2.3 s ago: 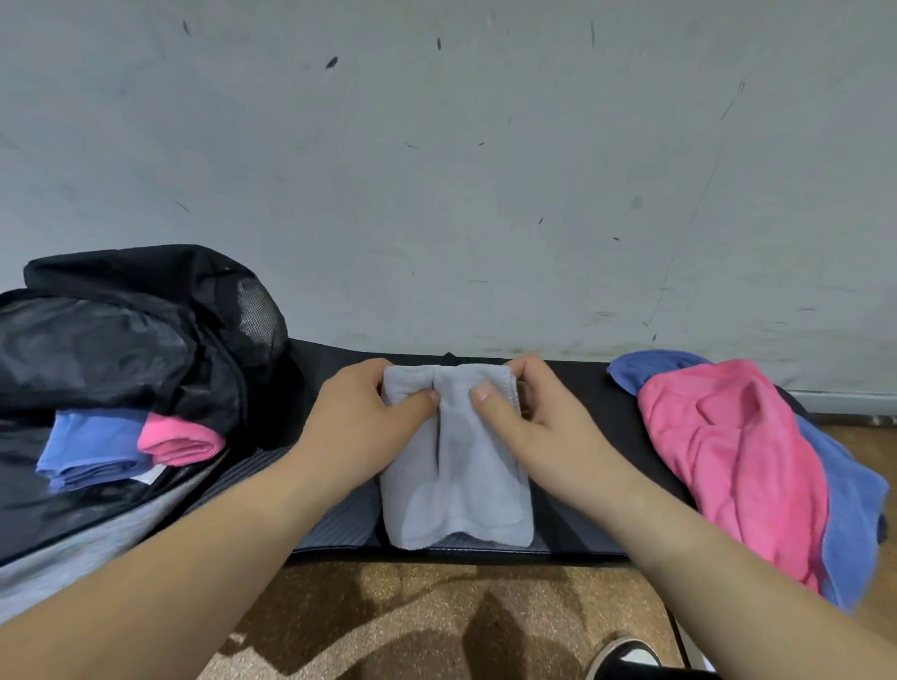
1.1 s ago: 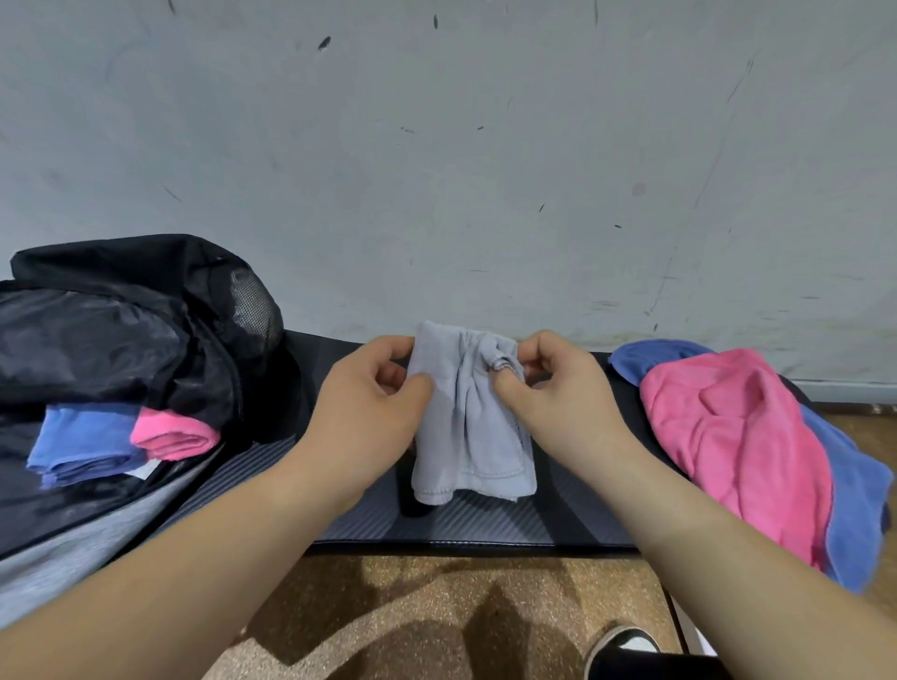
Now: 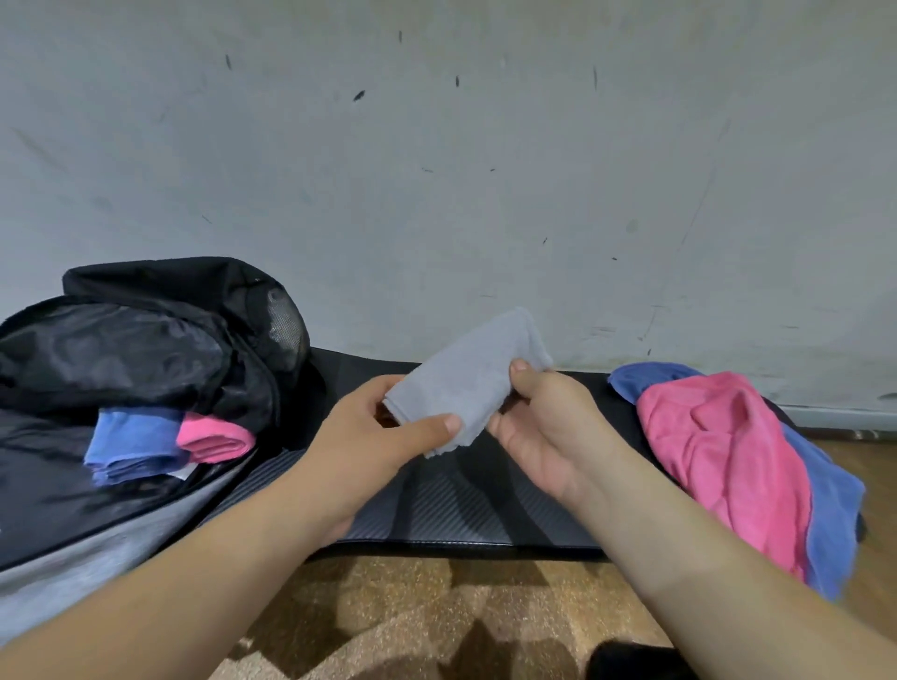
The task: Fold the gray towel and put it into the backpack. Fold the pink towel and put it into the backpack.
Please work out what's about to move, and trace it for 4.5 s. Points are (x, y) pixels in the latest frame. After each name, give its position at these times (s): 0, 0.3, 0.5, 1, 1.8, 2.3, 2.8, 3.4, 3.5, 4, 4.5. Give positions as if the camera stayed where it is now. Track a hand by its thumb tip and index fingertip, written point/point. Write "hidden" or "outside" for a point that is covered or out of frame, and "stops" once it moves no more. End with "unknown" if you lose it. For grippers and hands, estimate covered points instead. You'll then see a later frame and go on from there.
gray towel: (467, 379) (390, 396) (315, 445) (194, 426) (16, 473) (75, 438) (45, 454) stops
pink towel: (729, 460) (729, 460) (729, 460) (729, 460) (729, 460) (729, 460) (729, 460) (729, 460) (729, 460) (731, 477) (766, 454)
left hand: (456, 426)/(435, 386) (353, 415)/(359, 388) (274, 440)/(290, 407) (144, 405)/(174, 382) outside (39, 423)/(25, 419) outside/(6, 391) (398, 388)/(404, 392) (460, 392)/(468, 391) (576, 433)/(584, 422) (591, 427)/(593, 402)
right hand: (504, 368)/(485, 351) (435, 406)/(465, 351) (324, 470)/(304, 402) (143, 432)/(189, 393) (113, 384)/(131, 360) (90, 356)/(109, 354) (115, 385)/(121, 378) (429, 392)/(432, 401) (498, 395)/(498, 402) (721, 417)/(758, 417) (765, 331)/(763, 346)

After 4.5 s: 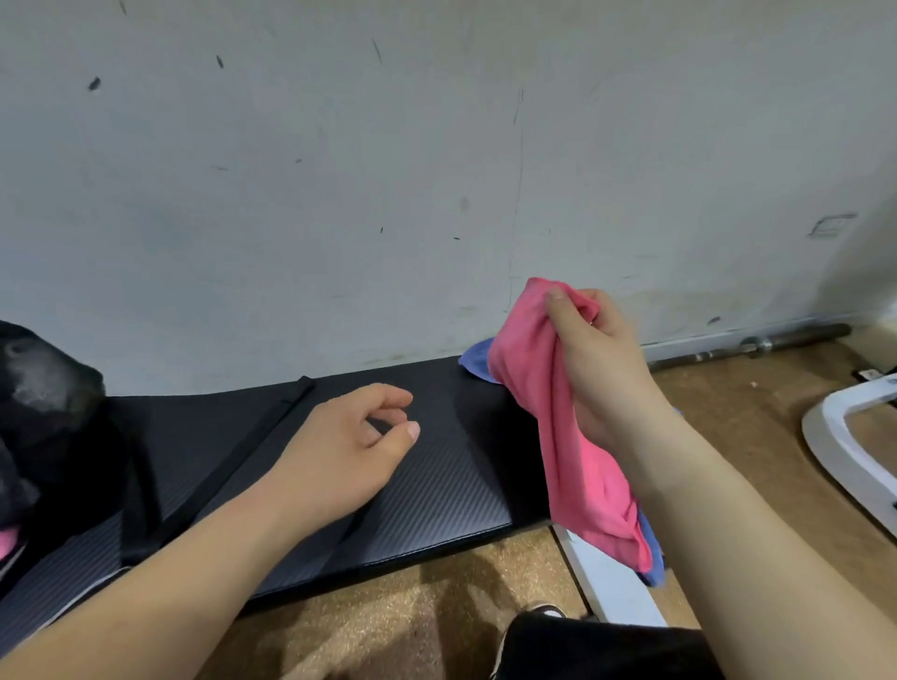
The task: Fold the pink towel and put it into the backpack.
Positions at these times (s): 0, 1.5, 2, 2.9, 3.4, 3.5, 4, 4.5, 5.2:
pink towel: (561, 414) (317, 478) (302, 476) (273, 476) (241, 430) (241, 428) (290, 460) (270, 433) (252, 476)
left hand: (412, 423)/(414, 395) (179, 475)/(167, 375) (159, 419)/(163, 419) (228, 447)/(232, 401) (59, 372)/(83, 363) (73, 378)/(92, 371) (249, 422)/(257, 408) (160, 388)/(148, 393) (204, 396)/(230, 428)
right hand: (551, 292)/(552, 308) (217, 428)/(221, 435) (218, 461)/(280, 463) (222, 411)/(228, 431) (334, 400)/(354, 402) (325, 396)/(359, 399) (270, 419)/(246, 419) (336, 351)/(345, 360) (224, 391)/(223, 399)

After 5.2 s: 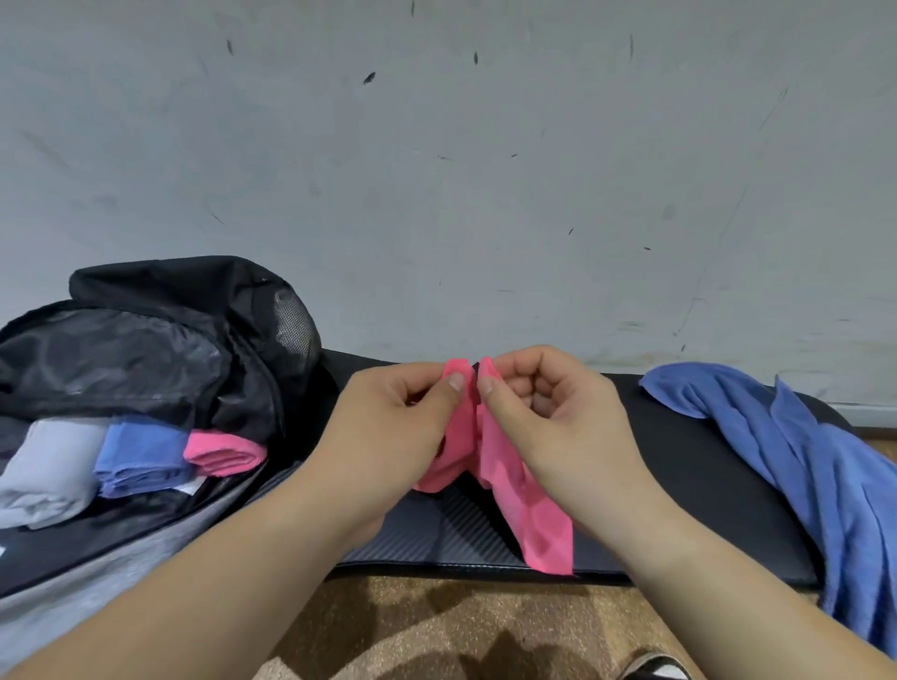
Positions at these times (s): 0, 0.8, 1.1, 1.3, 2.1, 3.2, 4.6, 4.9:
pink towel: (491, 460) (497, 473) (460, 471) (446, 536) (463, 496) (527, 479) (529, 466) (537, 467)
left hand: (458, 375)/(471, 408) (469, 384)/(476, 415) (425, 386)/(437, 398) (361, 339)/(362, 343) (321, 344)/(339, 358) (416, 357)/(416, 364) (478, 491)/(489, 492) (496, 483)/(501, 481)
right hand: (484, 375)/(483, 383) (526, 407)/(496, 362) (503, 485)/(516, 455) (537, 502)/(559, 477) (606, 401)/(643, 392) (653, 353)/(669, 358) (639, 509)/(636, 483) (654, 491)/(655, 471)

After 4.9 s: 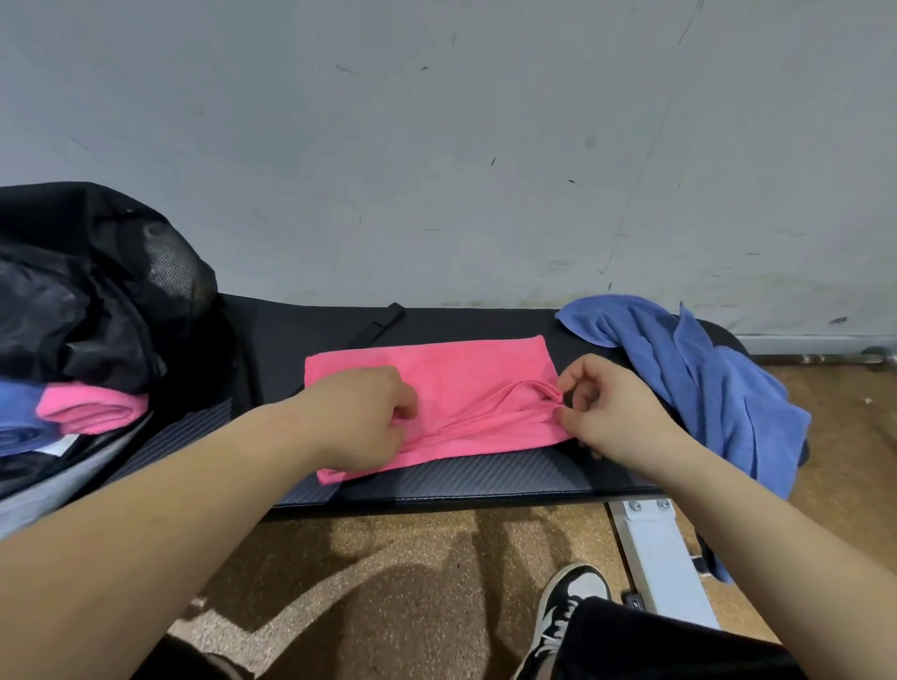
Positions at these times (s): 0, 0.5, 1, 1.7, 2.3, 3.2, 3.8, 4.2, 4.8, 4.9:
pink towel: (446, 401) (446, 404) (439, 406) (415, 368) (361, 389) (403, 371) (404, 377) (399, 362) stops
left hand: (403, 419)/(412, 417) (364, 434)/(381, 420) (332, 361)/(344, 345) (301, 332)/(292, 329) (383, 313)/(384, 312) (388, 351)/(384, 313) (378, 314)/(373, 331) (394, 326)/(387, 310) (390, 341)/(402, 311) (387, 369)/(421, 337)
right hand: (558, 415)/(559, 397) (560, 403)/(555, 404) (545, 383)/(596, 403) (525, 339)/(523, 330) (397, 298)/(379, 316) (459, 275)/(448, 294) (427, 316)/(454, 319) (424, 297)/(428, 314) (416, 300)/(415, 343) (403, 300)/(406, 321)

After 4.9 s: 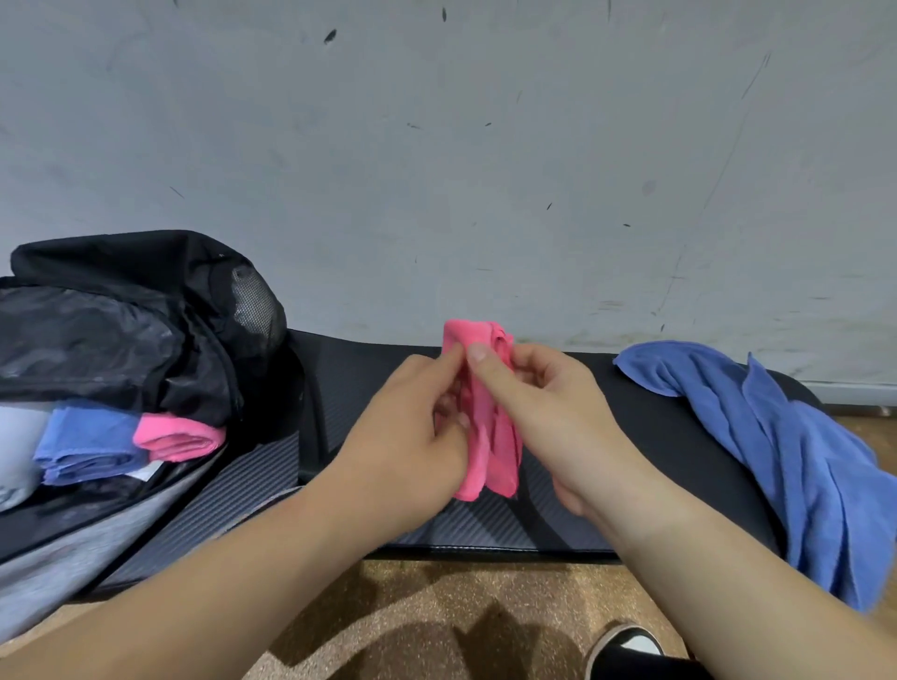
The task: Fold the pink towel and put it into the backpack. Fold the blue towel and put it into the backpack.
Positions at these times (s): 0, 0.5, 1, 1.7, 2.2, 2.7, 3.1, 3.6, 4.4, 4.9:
pink towel: (484, 414) (475, 372) (351, 421) (28, 381) outside outside outside stops
blue towel: (782, 449) (782, 449) (782, 449) (782, 449) (782, 449) (782, 449) (782, 449) (782, 449) (789, 452) (604, 488)
left hand: (459, 419)/(492, 389) (465, 441)/(449, 372) (197, 447)/(255, 353) outside outside outside (12, 395)/(31, 386) (462, 413)/(471, 398) (556, 413)/(568, 404) (514, 370)/(528, 368)
right hand: (477, 352)/(476, 370) (527, 329)/(494, 332) (282, 473)/(286, 387) outside/(26, 360) outside/(28, 355) outside (71, 377)/(101, 372) (506, 389)/(506, 398) (792, 373)/(789, 386) (577, 342)/(561, 350)

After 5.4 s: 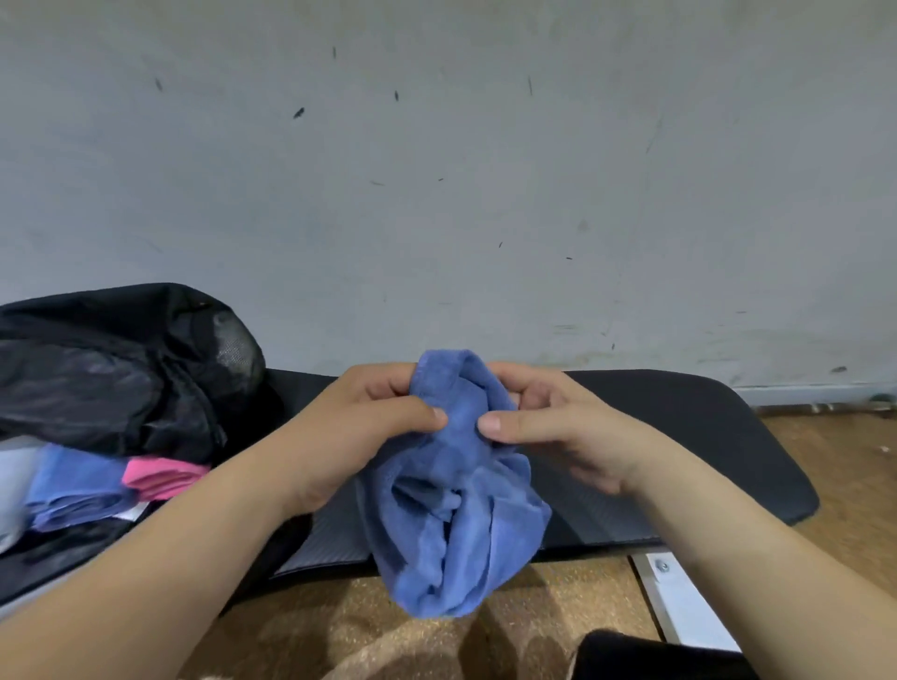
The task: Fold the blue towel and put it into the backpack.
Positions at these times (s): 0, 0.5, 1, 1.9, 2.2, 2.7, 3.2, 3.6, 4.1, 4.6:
blue towel: (451, 491) (295, 658) (388, 567) (457, 507) (451, 498) (429, 522) (389, 497) (413, 504) (422, 506) (415, 514)
left hand: (435, 417)/(465, 409) (379, 471)/(369, 472) (385, 512)/(348, 527) (428, 480)/(396, 484) (387, 422)/(376, 438) (406, 444)/(404, 448) (331, 356)/(321, 397) (427, 407)/(435, 433) (423, 404)/(460, 409) (439, 395)/(449, 422)
right hand: (481, 424)/(450, 397) (455, 384)/(488, 401) (561, 382)/(557, 340) (517, 352)/(512, 377) (568, 347)/(572, 345) (441, 401)/(445, 419) (521, 375)/(511, 349) (446, 391)/(449, 376) (443, 399)/(436, 392) (451, 387)/(420, 404)

